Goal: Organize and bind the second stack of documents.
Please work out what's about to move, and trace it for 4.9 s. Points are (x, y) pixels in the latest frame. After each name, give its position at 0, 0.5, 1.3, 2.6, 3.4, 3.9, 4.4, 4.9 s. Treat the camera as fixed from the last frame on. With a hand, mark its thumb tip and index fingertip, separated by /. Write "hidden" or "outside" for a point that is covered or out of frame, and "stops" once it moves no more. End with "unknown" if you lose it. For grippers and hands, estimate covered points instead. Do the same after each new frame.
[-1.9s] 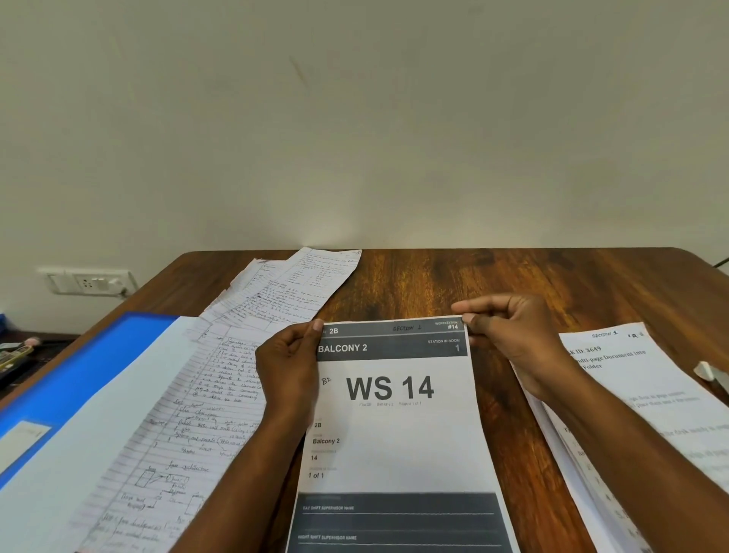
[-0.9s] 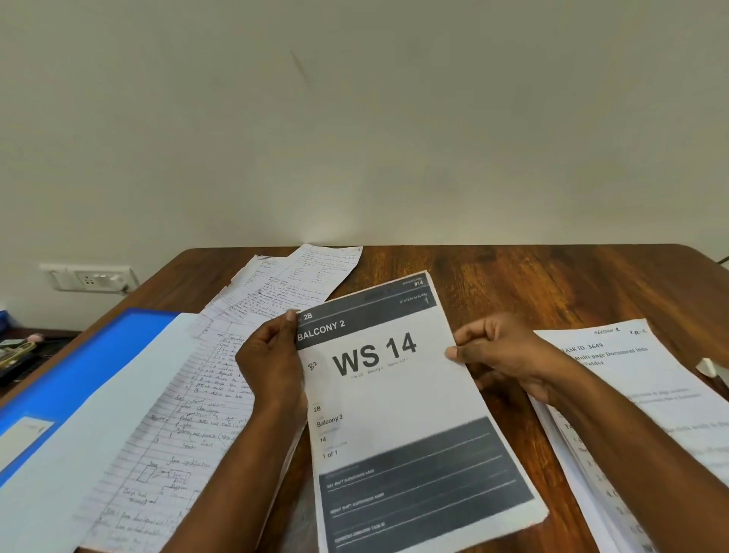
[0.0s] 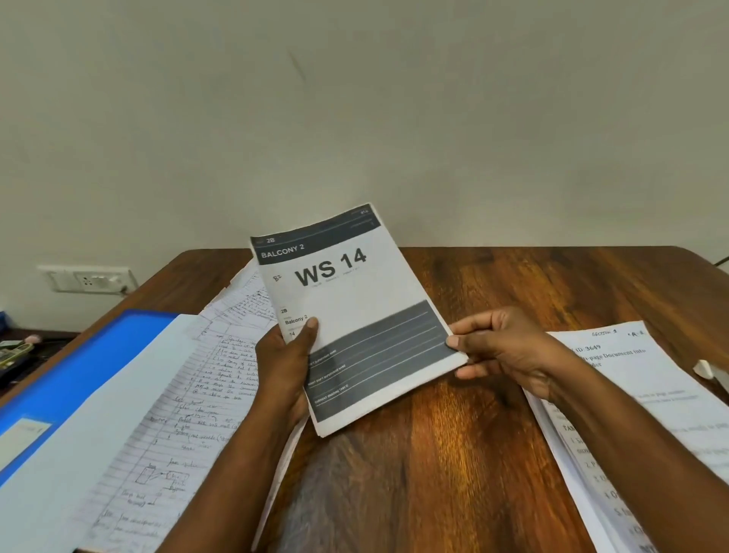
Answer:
printed WS 14 document stack: (347, 308) (337, 300) (344, 302) (461, 282) (419, 290) (415, 277) (415, 277) (458, 324)
left hand: (317, 323)/(312, 317) (309, 321)/(302, 316) (315, 319)/(309, 314) (378, 370)/(376, 357) (379, 338)/(369, 326) (371, 342)/(363, 329) (356, 340)/(347, 327) (354, 342)/(340, 312)
right hand: (452, 346)/(448, 339) (456, 345)/(453, 336) (462, 355)/(459, 345) (498, 296)/(504, 292) (455, 304)/(472, 282) (432, 325)/(452, 304) (455, 310)/(457, 291) (562, 314)/(546, 283)

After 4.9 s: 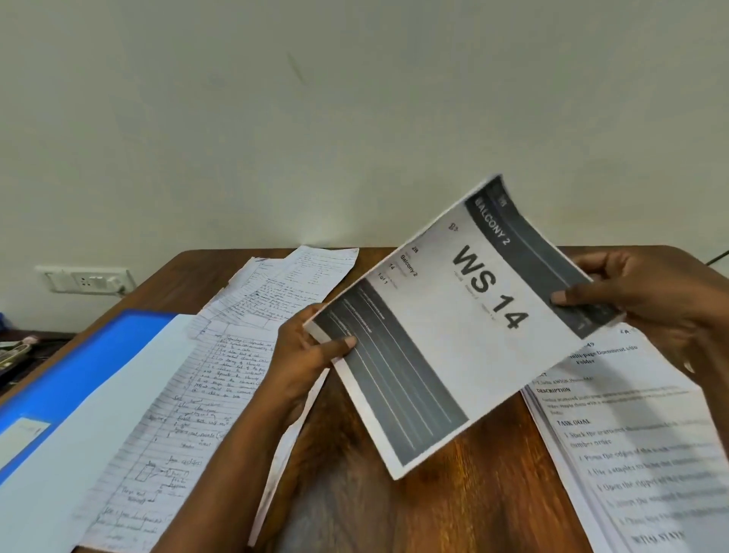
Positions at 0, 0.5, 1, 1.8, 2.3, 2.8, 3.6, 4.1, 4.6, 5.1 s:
printed WS 14 document stack: (453, 322) (435, 341) (416, 289) (405, 292) (384, 264) (430, 292) (456, 352) (447, 368) (425, 396) (426, 408)
left hand: (351, 339)/(337, 311) (337, 316)/(324, 289) (347, 298)/(323, 306) (344, 334)/(325, 332) (357, 335)/(343, 326) (419, 362)/(388, 337) (380, 336)/(381, 327) (379, 358)/(374, 334) (354, 340)/(363, 338) (356, 339)/(369, 338)
right hand: (554, 310)/(539, 280) (497, 322)/(494, 296) (488, 285)/(496, 259) (467, 323)/(470, 296) (461, 295)/(474, 275) (469, 306)/(481, 295) (483, 331)/(480, 313) (480, 340)/(474, 327) (460, 361)/(452, 347) (460, 350)/(454, 338)

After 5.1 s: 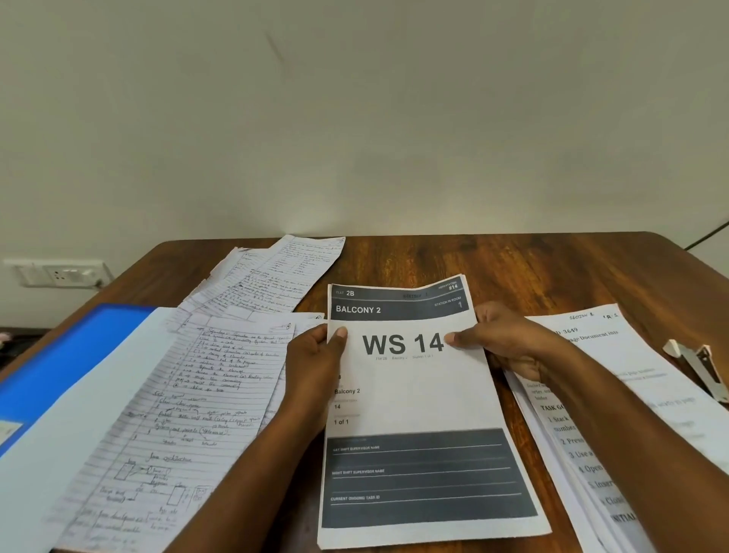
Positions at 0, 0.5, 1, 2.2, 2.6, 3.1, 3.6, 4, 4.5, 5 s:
printed WS 14 document stack: (412, 397) (410, 403) (412, 399) (412, 398) (413, 397) (413, 416) (386, 397) (385, 384) (381, 399) (379, 426)
small white and metal stapler: (697, 367) (697, 367) (697, 367) (719, 345) (643, 304) (418, 293) (455, 285) (451, 313) (430, 314) (407, 344)
left hand: (342, 329)/(354, 328) (346, 321)/(358, 327) (349, 323)/(360, 329) (353, 321)/(363, 333) (352, 320)/(361, 328) (363, 321)/(371, 332) (332, 312)/(343, 320) (318, 312)/(331, 316) (333, 320)/(286, 287) (372, 311)/(377, 306)
right hand: (446, 338)/(439, 327) (450, 347)/(439, 332) (474, 315)/(486, 312) (665, 342)/(695, 348) (583, 305)/(609, 276) (408, 309)/(406, 277) (440, 302)/(443, 276) (433, 309)/(435, 294) (419, 319)/(425, 296) (396, 343)/(397, 319)

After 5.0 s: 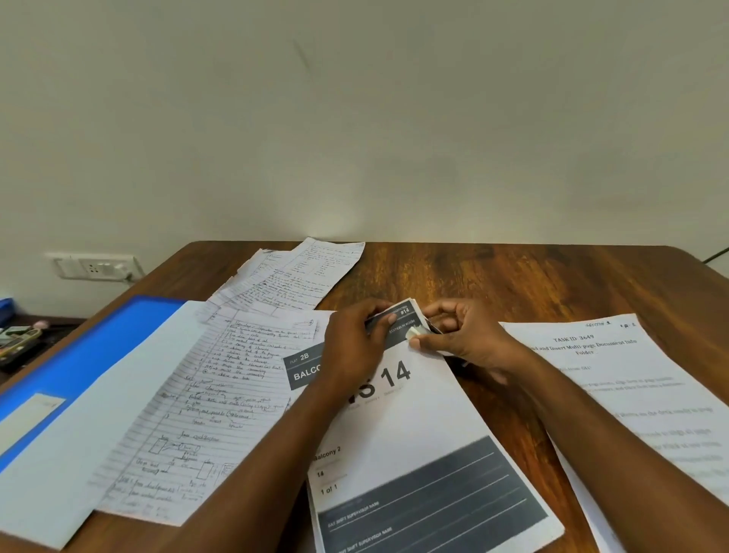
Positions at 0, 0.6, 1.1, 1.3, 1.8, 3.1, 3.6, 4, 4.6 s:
printed WS 14 document stack: (396, 422) (395, 432) (396, 439) (396, 440) (394, 450) (394, 470) (396, 475) stops
small white and metal stapler: (431, 343) (429, 334) (433, 327) (430, 327) (422, 329) (459, 352) stops
left hand: (392, 312)/(396, 308) (385, 317)/(386, 307) (384, 320)/(392, 306) (385, 322)/(393, 305) (397, 331)/(407, 321) (411, 338)/(412, 333) (415, 343)/(413, 323) (418, 342)/(415, 324) (420, 345)/(419, 331)
right hand: (414, 344)/(415, 321) (412, 350)/(404, 319) (412, 336)/(420, 329) (412, 332)/(414, 321) (408, 333)/(406, 325) (444, 339)/(439, 364) (436, 338)/(429, 350) (443, 338)/(436, 348) (436, 339)/(431, 348)

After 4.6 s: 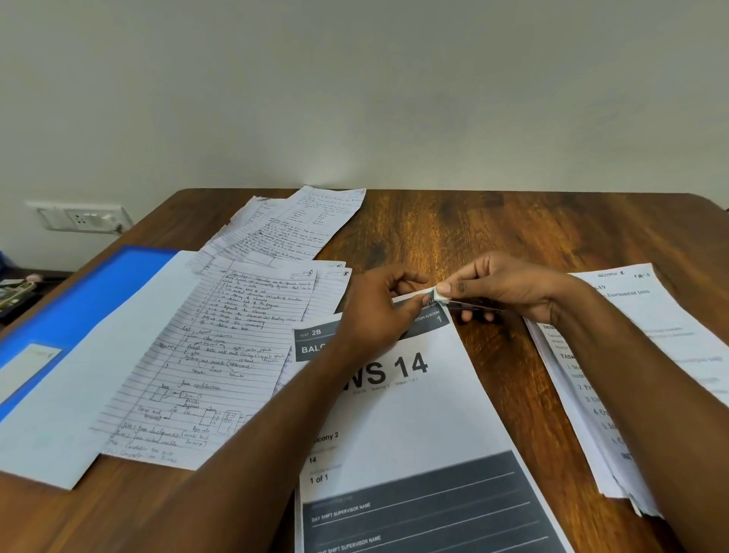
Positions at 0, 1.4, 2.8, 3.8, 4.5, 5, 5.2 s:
printed WS 14 document stack: (399, 424) (398, 426) (396, 436) (394, 438) (396, 434) (395, 430) (400, 417)
small white and metal stapler: (465, 301) (468, 301) (472, 305) (467, 308) (488, 296) (479, 300) (479, 300)
left hand: (425, 294)/(425, 280) (423, 296)/(427, 292) (432, 299)/(418, 314) (425, 300)/(418, 316) (424, 302)/(415, 320) (421, 298)/(416, 315) (413, 287)/(411, 305)
right hand: (442, 287)/(436, 298) (445, 294)/(444, 307) (447, 298)/(442, 313) (435, 299)/(440, 312) (447, 279)/(471, 284) (440, 261)/(472, 267) (429, 295)/(445, 306)

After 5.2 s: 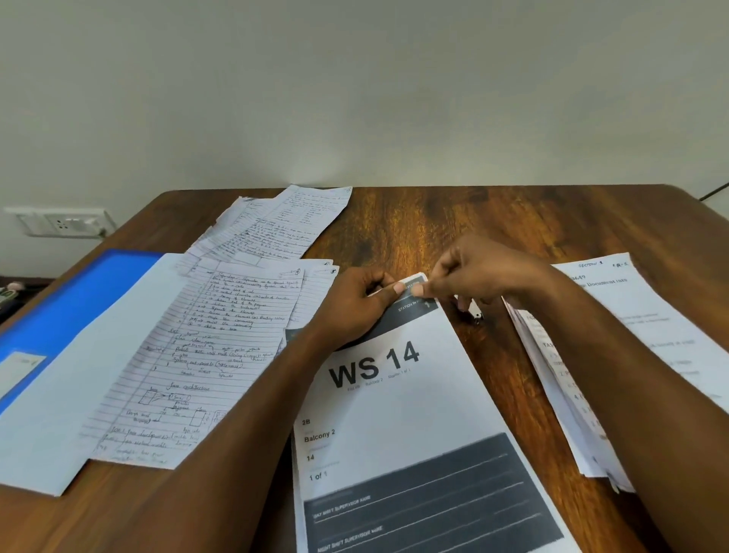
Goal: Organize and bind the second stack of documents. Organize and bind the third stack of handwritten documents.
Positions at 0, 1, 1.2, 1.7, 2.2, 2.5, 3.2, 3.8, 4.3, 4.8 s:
printed WS 14 document stack: (390, 410) (474, 325) (481, 316) (631, 334) (626, 351) (614, 344) (597, 342) stops
stack of lined handwritten sheets with diagrams: (205, 348) (205, 348) (205, 348) (205, 348) (205, 348) (205, 348) (205, 348) (241, 351) (306, 365) (361, 378)
left hand: (400, 282)/(398, 300) (418, 275)/(414, 263) (423, 270)/(419, 261) (551, 292)/(534, 265) (549, 336)/(523, 310) (541, 330)/(530, 322) (452, 314)/(408, 268) (260, 326)/(182, 290) (347, 341)/(275, 299) (338, 305)/(296, 264)
right hand: (414, 290)/(430, 299) (537, 217)/(534, 231) (550, 259)/(549, 261) (665, 285)/(667, 281) (668, 300)/(681, 310) (657, 302)/(694, 321) (589, 305)/(612, 278) (342, 363)/(362, 340) (324, 319)/(346, 283) (352, 330)/(358, 295)

